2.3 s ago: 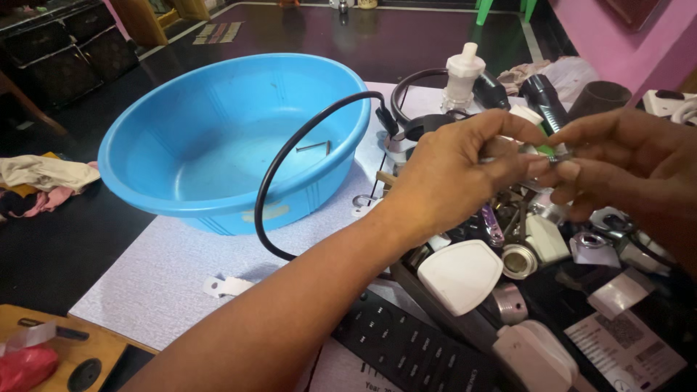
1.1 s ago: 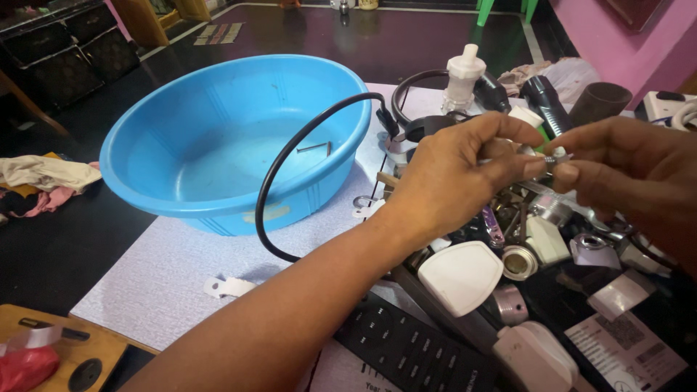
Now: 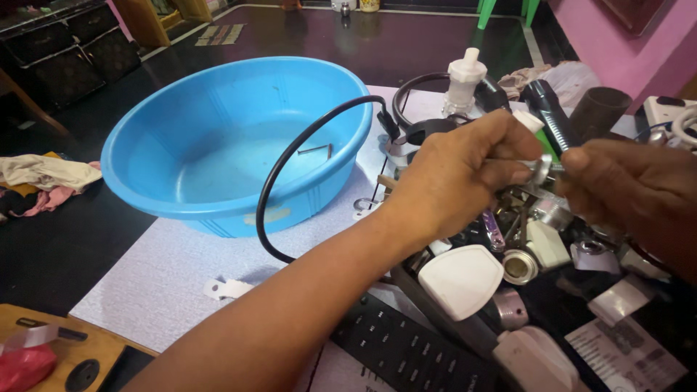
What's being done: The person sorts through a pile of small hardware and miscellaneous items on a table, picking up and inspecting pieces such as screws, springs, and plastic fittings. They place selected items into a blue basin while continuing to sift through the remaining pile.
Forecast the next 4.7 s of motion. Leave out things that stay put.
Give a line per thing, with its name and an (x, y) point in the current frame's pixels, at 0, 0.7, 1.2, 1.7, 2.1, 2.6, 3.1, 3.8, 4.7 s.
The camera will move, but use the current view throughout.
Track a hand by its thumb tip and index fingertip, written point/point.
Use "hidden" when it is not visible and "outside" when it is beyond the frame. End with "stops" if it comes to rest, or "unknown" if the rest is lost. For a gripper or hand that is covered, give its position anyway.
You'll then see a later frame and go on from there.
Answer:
long steel bolt: (538, 168) (542, 161) (537, 148) (536, 157) (539, 161) (536, 170) (523, 172) (542, 166) (542, 172)
left hand: (527, 166)/(530, 152) (522, 172)/(523, 160) (521, 151)/(526, 143) (519, 161)/(521, 153) (524, 163)/(524, 154) (534, 177)/(532, 158) (528, 184)/(524, 162) (537, 163)/(529, 152) (539, 167)/(532, 157)
right hand: (572, 155)/(570, 191) (574, 165)/(571, 160) (624, 126)/(578, 184) (626, 134)/(570, 156) (560, 177)/(552, 162) (563, 187)/(549, 169) (568, 178)/(551, 192) (585, 159)/(568, 186) (584, 173)/(566, 194)

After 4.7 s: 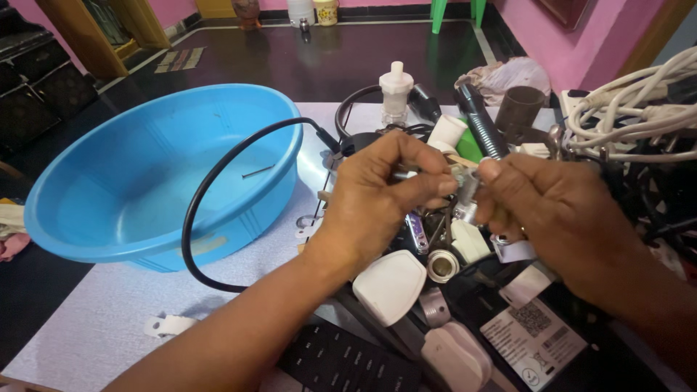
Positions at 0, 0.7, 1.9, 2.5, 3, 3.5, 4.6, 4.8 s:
long steel bolt: (455, 183) (459, 174) (453, 175) (472, 170) (409, 156) (481, 161) (352, 77) (376, 91)
steel hex nut: hidden hidden hidden hidden (424, 184) (514, 156) (414, 90) (397, 78)
left hand: (446, 181)/(437, 172) (437, 173)/(432, 162) (435, 170)/(433, 159) (458, 183)/(458, 161) (412, 144)/(399, 110) (461, 191)/(464, 147) (338, 85)/(347, 78) (348, 97)/(358, 91)
right hand: (495, 179)/(486, 199) (484, 194)/(480, 174) (481, 184)/(480, 181) (504, 180)/(495, 173) (475, 197)/(479, 185) (500, 173)/(489, 162) (588, 145)/(573, 143) (538, 160)/(523, 149)

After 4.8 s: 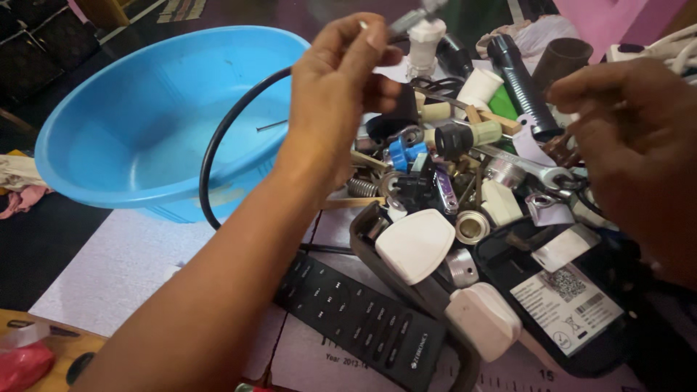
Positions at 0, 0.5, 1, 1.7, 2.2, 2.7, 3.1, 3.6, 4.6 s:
long steel bolt: (406, 22) (433, 55) (506, 128) (482, 126) (526, 124) (516, 120) (504, 116) (501, 109) (502, 109)
steel hex nut: (432, 5) (462, 45) hidden hidden hidden hidden (539, 116) (548, 100) (549, 104)
left hand: (374, 26)/(384, 23) (408, 54)/(417, 39) (495, 126)/(491, 108) (497, 140)/(489, 114) (483, 128)/(476, 113) (479, 116)/(475, 101) (474, 106)/(473, 103) (470, 102)/(470, 99) (470, 101)/(469, 97)
right hand: (588, 107)/(571, 94) (478, 208)/(457, 198) (538, 132)/(548, 105) (560, 110)/(548, 109) (557, 129)/(547, 138) (572, 99)/(558, 98) (568, 112)/(551, 115) (576, 87)/(574, 84) (572, 91)/(548, 106)

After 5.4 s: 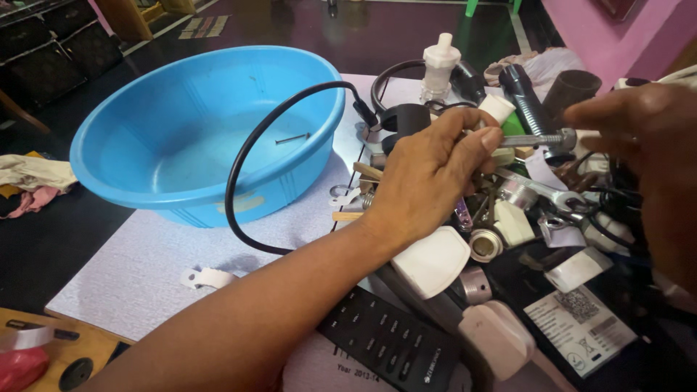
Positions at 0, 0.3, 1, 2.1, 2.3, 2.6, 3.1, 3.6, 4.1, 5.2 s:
long steel bolt: (523, 140) (525, 141) (523, 145) (523, 140) (522, 142) (522, 136) (485, 63) (446, 190) hidden (379, 147)
steel hex nut: (567, 138) (571, 140) hidden (573, 140) (576, 134) (580, 124) hidden hidden hidden hidden
left hand: (494, 131)/(493, 130) (494, 132)/(493, 132) (497, 135)/(494, 132) (492, 131)/(491, 129) (490, 129)/(491, 128) (487, 127)/(490, 131) (439, 75)/(451, 73) (416, 196)/(419, 174) (378, 185)/(383, 180) (342, 158)/(361, 144)
right hand: (613, 126)/(576, 138) (590, 120)/(564, 128) (565, 139)/(551, 147) (596, 118)/(568, 121) (584, 128)/(557, 147) (578, 144)/(569, 138) (634, 166)/(613, 155) (626, 295)/(599, 290) (644, 313)/(630, 307) (495, 231)/(506, 216)

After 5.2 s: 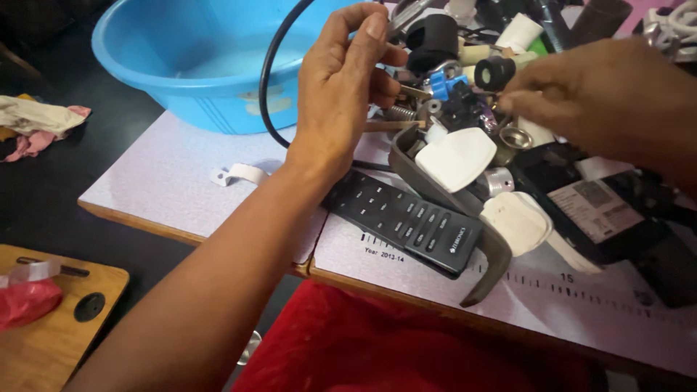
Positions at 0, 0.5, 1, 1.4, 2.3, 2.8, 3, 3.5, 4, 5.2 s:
long steel bolt: (408, 13) (414, 6) outside outside outside outside (491, 11) (510, 24) (479, 6) outside
metal washer plate: hidden hidden hidden hidden outside outside outside (488, 20) (450, 19) outside
small black plastic part: (460, 107) (460, 107) (548, 59) stops
left hand: (374, 21)/(388, 17) (379, 10)/(389, 3) outside/(418, 13) outside outside (452, 3)/outside (465, 9)/outside (471, 28)/(480, 4) (442, 8)/(453, 10) outside
right hand: (510, 116)/(520, 108) (482, 109)/(483, 76) (544, 40)/(562, 39) (468, 48)/(463, 41) outside outside (527, 14)/outside outside outside (532, 34)/(521, 30)

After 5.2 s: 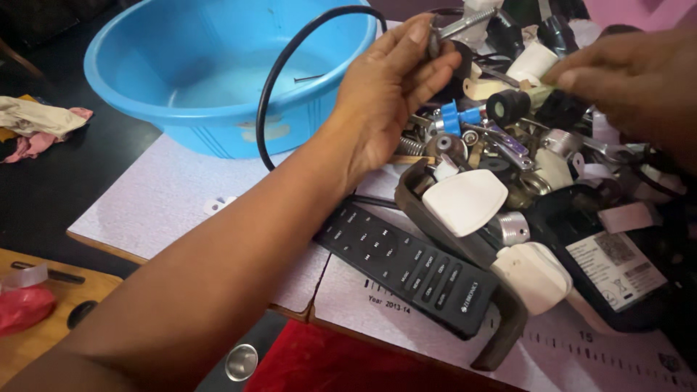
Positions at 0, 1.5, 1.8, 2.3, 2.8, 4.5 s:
long steel bolt: (462, 24) (445, 62) (440, 59) (483, 83) (490, 96) hidden
metal washer plate: (435, 38) (419, 75) (417, 73) (460, 85) (468, 92) hidden
left hand: (420, 27)/(434, 20) (425, 37)/(434, 39) (414, 42)/(427, 34) (465, 62)/(471, 67) (475, 70)/(481, 75) (439, 66)/(443, 77)
right hand: (547, 79)/(536, 71) (492, 129)/(509, 114) (523, 104)/(537, 98) (616, 81)/(607, 77) (620, 104)/(613, 100) (546, 138)/(550, 143)

